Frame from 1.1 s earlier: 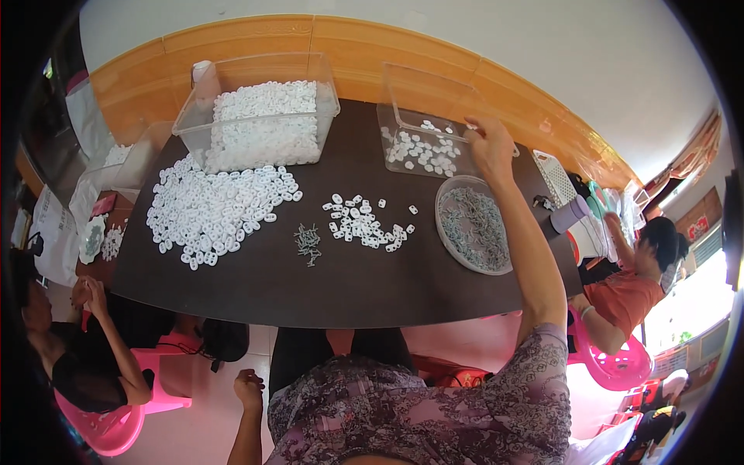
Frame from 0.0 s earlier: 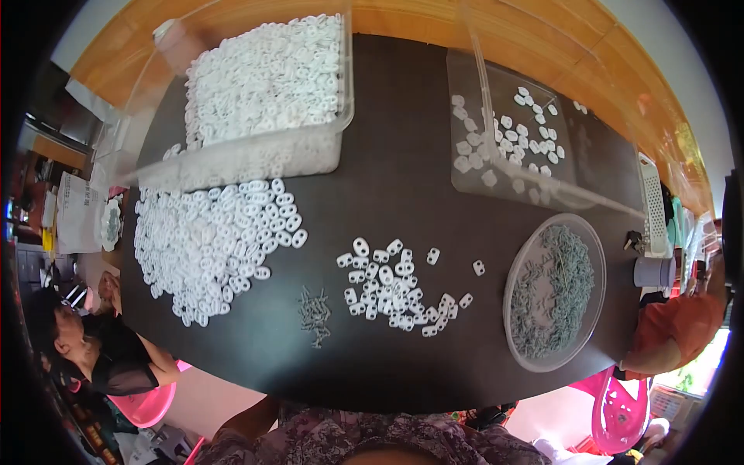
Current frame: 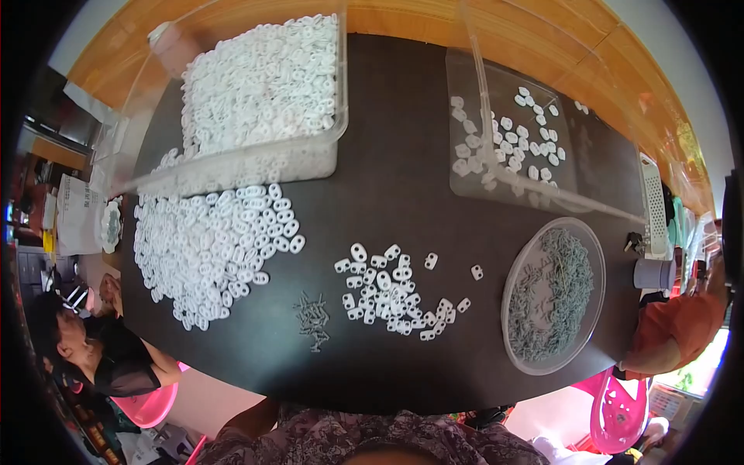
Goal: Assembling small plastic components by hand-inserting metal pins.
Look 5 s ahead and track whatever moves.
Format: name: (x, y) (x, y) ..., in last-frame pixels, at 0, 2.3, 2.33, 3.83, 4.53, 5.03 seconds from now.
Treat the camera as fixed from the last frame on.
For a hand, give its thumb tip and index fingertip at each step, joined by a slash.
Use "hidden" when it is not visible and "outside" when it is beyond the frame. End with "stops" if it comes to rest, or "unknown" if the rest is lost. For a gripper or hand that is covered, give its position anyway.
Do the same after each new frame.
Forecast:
small white rectangular two-hole piece: (342, 265) (342, 265) (342, 265) (342, 265) (342, 265) (348, 243)
left hand: (286, 341)/(301, 355) (297, 345)/(298, 344) (301, 348)/(297, 345) (316, 339)/(314, 337) (326, 331)/(318, 335) (324, 340)/(317, 343)
right hand: (435, 375)/(434, 378) (447, 320)/(448, 310) (445, 311)/(446, 300) (382, 348)/(378, 342) (395, 289)/(395, 284) (361, 230)/(361, 228)

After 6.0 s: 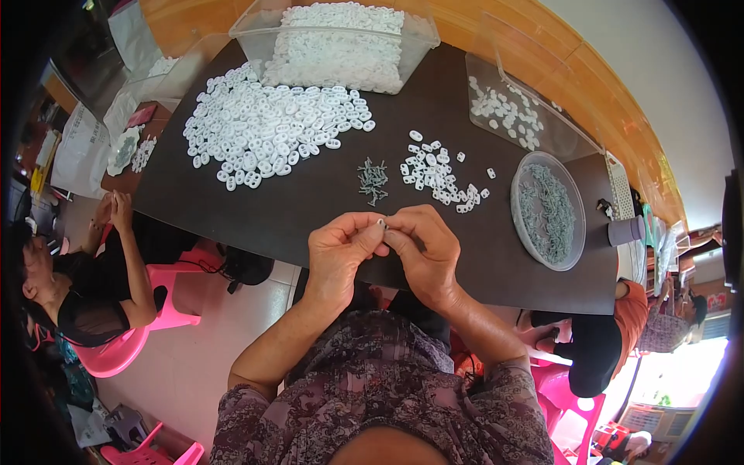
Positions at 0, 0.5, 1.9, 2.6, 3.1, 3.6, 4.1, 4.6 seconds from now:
small white rectangular two-hole piece: (381, 222) (352, 224) (367, 238) (366, 236) (368, 238) (374, 238) (374, 240) (371, 232)
white oval two-hole piece: (430, 159) (430, 159) (430, 159) (430, 159) (430, 159) (430, 159) (415, 185) (397, 218)
small grey metal pin: (372, 203) (379, 210) (376, 239) (374, 237) (375, 237) (382, 239) (383, 240) (380, 233)
left hand: (378, 225)/(384, 217) (350, 222)/(355, 222) (368, 242)/(372, 236) (368, 239)/(372, 232) (370, 242)/(375, 237) (374, 239)/(377, 231) (375, 242)/(380, 234) (370, 231)/(378, 227)
right hand: (391, 233)/(390, 223) (397, 217)/(393, 205) (383, 240)/(383, 227) (382, 237)/(380, 230) (380, 237)/(382, 239) (454, 162)/(453, 159) (432, 155)/(438, 152) (397, 227)/(400, 215)

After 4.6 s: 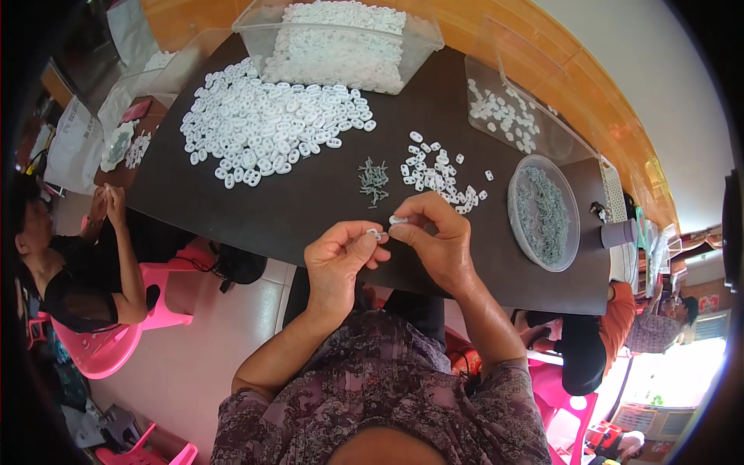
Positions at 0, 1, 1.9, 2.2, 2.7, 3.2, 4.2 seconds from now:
small white rectangular two-hole piece: (373, 234) (375, 236) (370, 245) (370, 244) (369, 243) (374, 251) (375, 256)
white oval two-hole piece: (398, 220) (395, 232) (382, 232) (380, 235) (374, 240) (374, 242) (375, 248)
left hand: (371, 232)/(379, 229) (374, 240)/(378, 228) (375, 250)/(372, 238) (372, 250)/(371, 238) (373, 248)/(372, 229) (367, 249)/(370, 227) (363, 252)/(367, 239)
right hand: (397, 229)/(401, 217) (404, 231)/(400, 222) (393, 237)/(392, 226) (391, 237)/(390, 229) (386, 242)/(383, 237) (378, 260)/(378, 238) (375, 261)/(382, 241)

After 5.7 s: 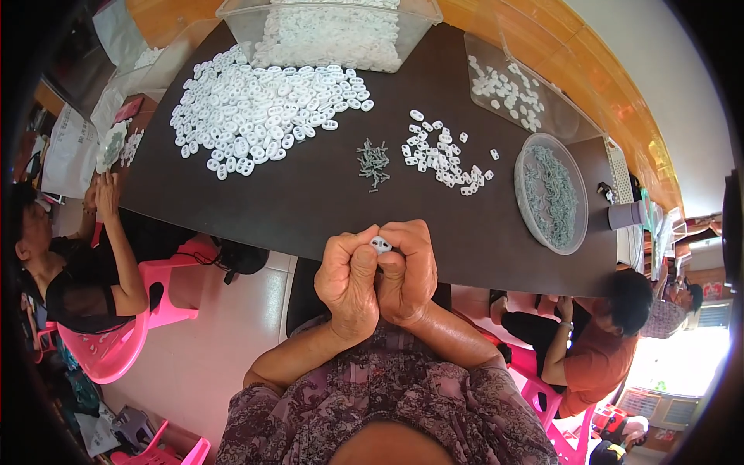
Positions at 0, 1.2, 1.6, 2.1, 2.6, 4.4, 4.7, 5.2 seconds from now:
white oval two-hole piece: (380, 243) (521, 65) hidden hidden hidden hidden hidden hidden
small white rectangular two-hole piece: hidden hidden hidden hidden (396, 206) (362, 227) (355, 221) (362, 222)
left hand: (366, 250)/(376, 235) (370, 192)/(376, 182) (404, 162)/(409, 159) (396, 163)/(400, 161) (392, 210)/(395, 214) (356, 224)/(357, 225) (351, 218)/(354, 217) (362, 225)/(365, 214)
right hand: (377, 250)/(388, 233) (527, 63)/(526, 60) (511, 84)/(512, 75) (474, 159)/(474, 150) (408, 206)/(403, 209) (394, 202)/(387, 195) (396, 201)/(393, 197) (384, 226)/(386, 212)

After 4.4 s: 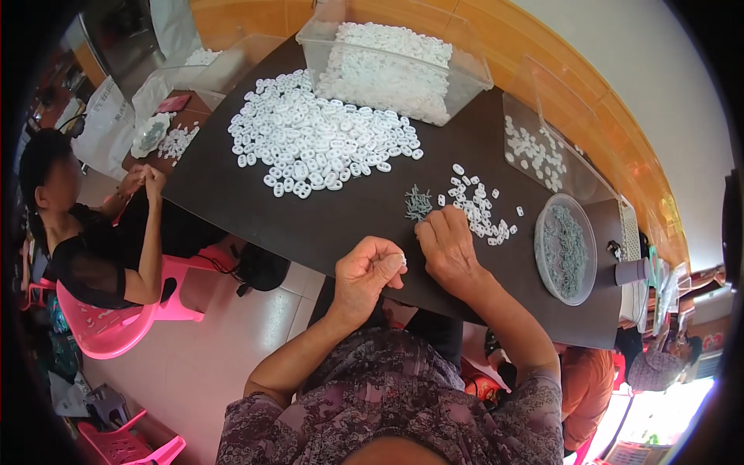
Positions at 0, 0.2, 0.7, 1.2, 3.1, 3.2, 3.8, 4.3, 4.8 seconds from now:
white oval two-hole piece: (458, 169) (458, 169) (458, 169) (458, 169) (458, 169) (458, 169) (450, 172) (430, 244) (426, 252)
left hand: (399, 256)/(398, 257) (394, 250)/(395, 250) (404, 258)/(406, 248) (404, 262)/(408, 255) (400, 250)/(403, 243) (400, 249)/(402, 243) (398, 251)/(402, 241) (409, 258)/(410, 242) unknown
right hand: (429, 241)/(425, 234) (432, 240)/(431, 236) (421, 261)/(425, 249) (419, 263)/(422, 254) (459, 196)/(460, 188) (468, 183)/(467, 175) (454, 168)/(451, 170) (437, 242)/(428, 235) (434, 251)/(427, 241)

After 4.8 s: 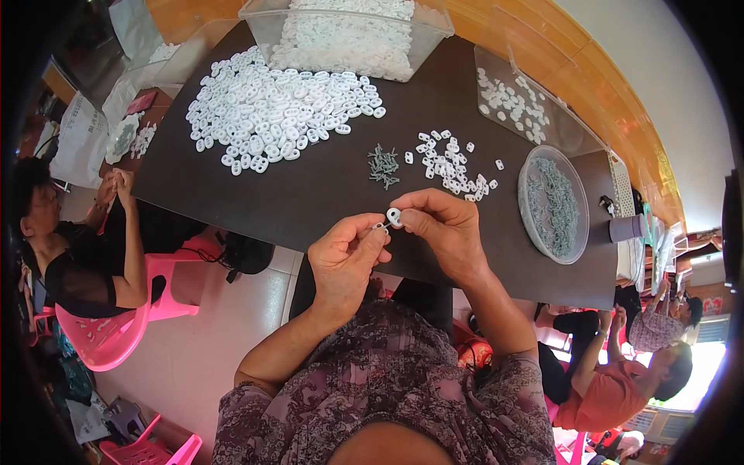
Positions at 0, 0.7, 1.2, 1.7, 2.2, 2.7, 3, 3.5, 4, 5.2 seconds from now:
small white rectangular two-hole piece: (376, 222) (379, 225) (387, 231) (393, 235) (394, 240) (393, 240) (394, 241) (392, 246) (390, 249) (496, 159)
white oval two-hole piece: (394, 217) (385, 220) (392, 225) (395, 228) (396, 232) (395, 232) (394, 234) (394, 241) (390, 245) (499, 155)
right hand: (404, 216)/(395, 206) (395, 222)/(390, 214) (397, 238)/(393, 212) (393, 247)/(400, 218) (392, 249)/(402, 222) (392, 248)/(402, 221) (389, 249)/(399, 223) (383, 255)/(399, 231) (384, 254)/(397, 234) (503, 165)/(507, 157)

